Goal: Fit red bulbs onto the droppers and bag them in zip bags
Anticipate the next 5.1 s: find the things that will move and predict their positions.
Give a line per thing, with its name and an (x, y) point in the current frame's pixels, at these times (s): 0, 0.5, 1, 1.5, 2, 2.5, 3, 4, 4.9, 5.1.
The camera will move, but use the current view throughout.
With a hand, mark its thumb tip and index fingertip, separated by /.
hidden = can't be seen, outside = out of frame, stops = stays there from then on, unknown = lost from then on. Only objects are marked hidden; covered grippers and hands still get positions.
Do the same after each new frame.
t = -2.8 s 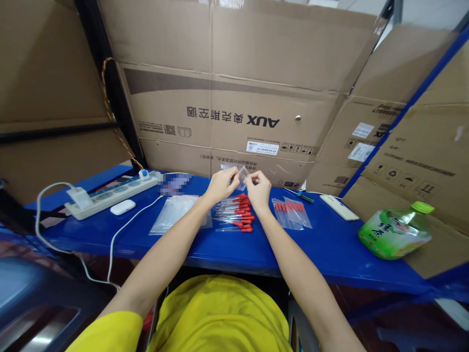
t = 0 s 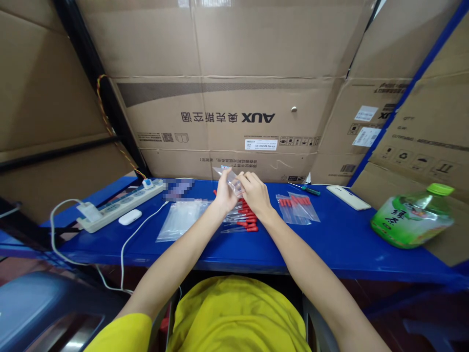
clear zip bag: (230, 179) (213, 177) (210, 181) (211, 196) (218, 201) (224, 200) (230, 200) (227, 206) (216, 203) (219, 204)
dropper with red bulb: (241, 230) (241, 230) (243, 231) (262, 201) (257, 204) (238, 204) (238, 200) hidden hidden hidden
dropper with red bulb: hidden hidden hidden hidden hidden hidden hidden hidden (254, 212) (266, 205)
left hand: (232, 168)/(239, 172) (208, 166)/(211, 167) (195, 168)/(204, 168) (194, 185)/(203, 185) (202, 191)/(211, 192) (213, 187)/(219, 188) (228, 189)/(231, 191) (219, 192)/(222, 194) (203, 194)/(208, 193) (207, 193)/(211, 194)
right hand: (243, 185)/(234, 180) (249, 222)/(251, 220) (264, 232)/(260, 231) (274, 209)/(279, 207) (270, 212)/(272, 209) (250, 211)/(249, 207) (250, 203)/(251, 206) (251, 210)/(249, 210) (266, 212)/(266, 214) (279, 208)/(278, 209)

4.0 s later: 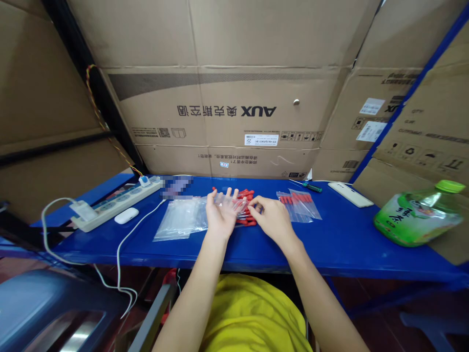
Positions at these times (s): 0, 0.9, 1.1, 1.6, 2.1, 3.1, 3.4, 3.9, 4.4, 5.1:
clear zip bag: (226, 204) (215, 202) (218, 202) (225, 202) stops
dropper with red bulb: hidden (254, 211) (267, 204) (241, 206) (229, 204) (228, 201) (228, 202) (226, 200) hidden hidden
left hand: (218, 189)/(221, 192) (201, 192)/(206, 191) (205, 191)/(210, 192) (217, 189)/(222, 189) (218, 190)/(223, 188) (216, 191)/(221, 184) (217, 190)/(219, 187) (222, 193)/(223, 185) (219, 191)/(220, 185) (212, 190)/(216, 186)
right hand: (251, 208)/(249, 209) (267, 210)/(266, 213) (281, 207)/(279, 208) (254, 209)/(251, 208) (241, 211)/(237, 210) (243, 212)/(238, 210) (244, 213)/(238, 212) (237, 210)/(235, 210) (259, 228)/(257, 224) (258, 224)/(253, 225)

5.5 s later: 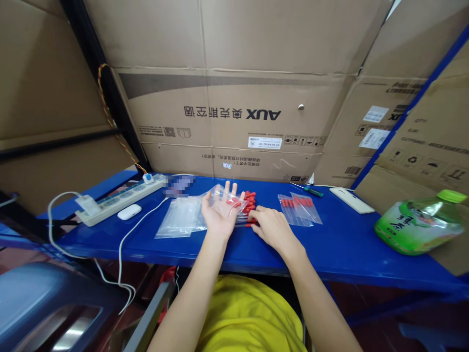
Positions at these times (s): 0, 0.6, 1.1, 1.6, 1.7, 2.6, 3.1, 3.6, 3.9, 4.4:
dropper with red bulb: (242, 222) (243, 222) (261, 214) (239, 209) (235, 208) (229, 201) (228, 202) hidden hidden hidden
dropper with red bulb: (241, 226) (241, 226) (241, 226) (241, 226) (241, 226) (241, 226) (241, 226) (241, 226) (251, 231) (272, 212)
left hand: (212, 189)/(219, 187) (211, 190)/(217, 188) (209, 192)/(215, 191) (218, 189)/(223, 187) (219, 189)/(224, 187) (221, 190)/(227, 186) (222, 190)/(228, 185) (217, 189)/(222, 184) (212, 191)/(217, 185) (206, 191)/(212, 185)
right hand: (255, 226)/(251, 223) (254, 224)/(253, 222) (273, 217)/(270, 219) (241, 215)/(239, 214) (238, 214)/(235, 212) (237, 214)/(234, 212) (240, 214)/(234, 212) (256, 236)/(256, 232) (266, 237)/(259, 235) (290, 225)/(286, 223)

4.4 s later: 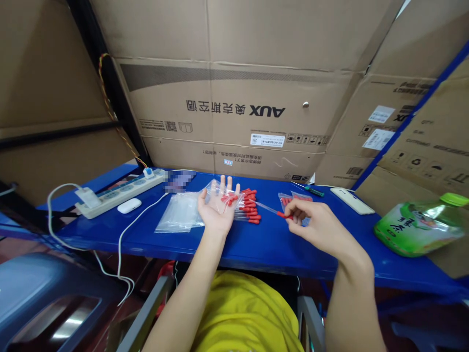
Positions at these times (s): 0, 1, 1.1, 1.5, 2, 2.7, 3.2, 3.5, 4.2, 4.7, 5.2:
dropper with red bulb: (273, 210) (243, 209) (241, 208) (227, 200) (223, 200) hidden hidden hidden hidden hidden hidden
dropper with red bulb: hidden hidden hidden hidden hidden (244, 217) (244, 217) (244, 216) (262, 208) (243, 211) (225, 206)
left hand: (208, 187)/(214, 181) (212, 187)/(216, 182) (212, 187)/(216, 182) (222, 188)/(227, 184) (222, 188)/(228, 183) (215, 188)/(219, 183) (214, 189)/(217, 184) (214, 189)/(217, 184) (210, 191)/(213, 187) (216, 189)/(219, 185) (219, 188)/(223, 184)
right hand: (291, 223)/(287, 221) (260, 217)/(255, 217) (255, 216)/(251, 217) (235, 211)/(231, 211) (236, 210)/(232, 210) (257, 225)/(253, 222) (259, 220)/(254, 217) (258, 220)/(254, 217) (273, 212)/(269, 213) (254, 216)/(249, 217) (234, 214)/(226, 210)

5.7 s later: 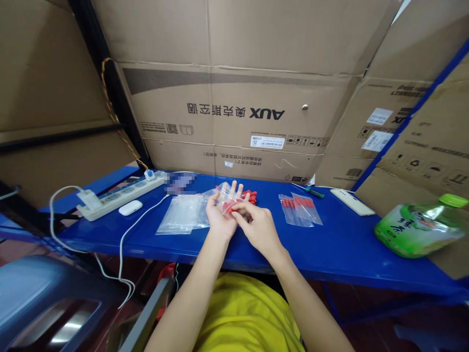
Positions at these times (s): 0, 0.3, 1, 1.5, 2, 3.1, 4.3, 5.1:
clear zip bag: (226, 198) (227, 197) (231, 199) (232, 199) (252, 199) (260, 174) (257, 177) (263, 177)
left hand: (222, 191)/(225, 185) (226, 192)/(228, 184) (226, 193)/(229, 183) (230, 193)/(231, 183) (252, 196)/(255, 192) (262, 151)/(257, 162) (251, 156)/(254, 161) (255, 159)/(255, 164)
right hand: (235, 214)/(230, 211) (234, 214)/(232, 214) (250, 205)/(250, 198) (251, 206)/(251, 206) (274, 187)/(276, 185) (275, 157)/(273, 161) (273, 159)/(275, 158) (277, 158)/(277, 157)

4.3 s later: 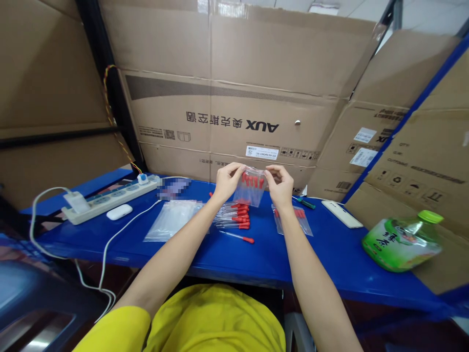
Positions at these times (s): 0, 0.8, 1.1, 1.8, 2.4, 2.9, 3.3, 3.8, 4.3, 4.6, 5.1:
left hand: (245, 166)/(248, 171) (249, 169)/(249, 174) (249, 169)/(247, 174) (257, 172)/(253, 178) (257, 174)/(253, 178) (258, 176)/(255, 180) (258, 177)/(254, 180) (255, 172)/(250, 176) (255, 174)/(253, 176) stops
right hand: (266, 170)/(268, 169) (270, 170)/(271, 168) (271, 169)/(270, 168) (256, 176)/(258, 181) (256, 177)/(258, 180) (256, 178)/(259, 182) (256, 179)/(258, 183) (258, 178)/(260, 182) stops

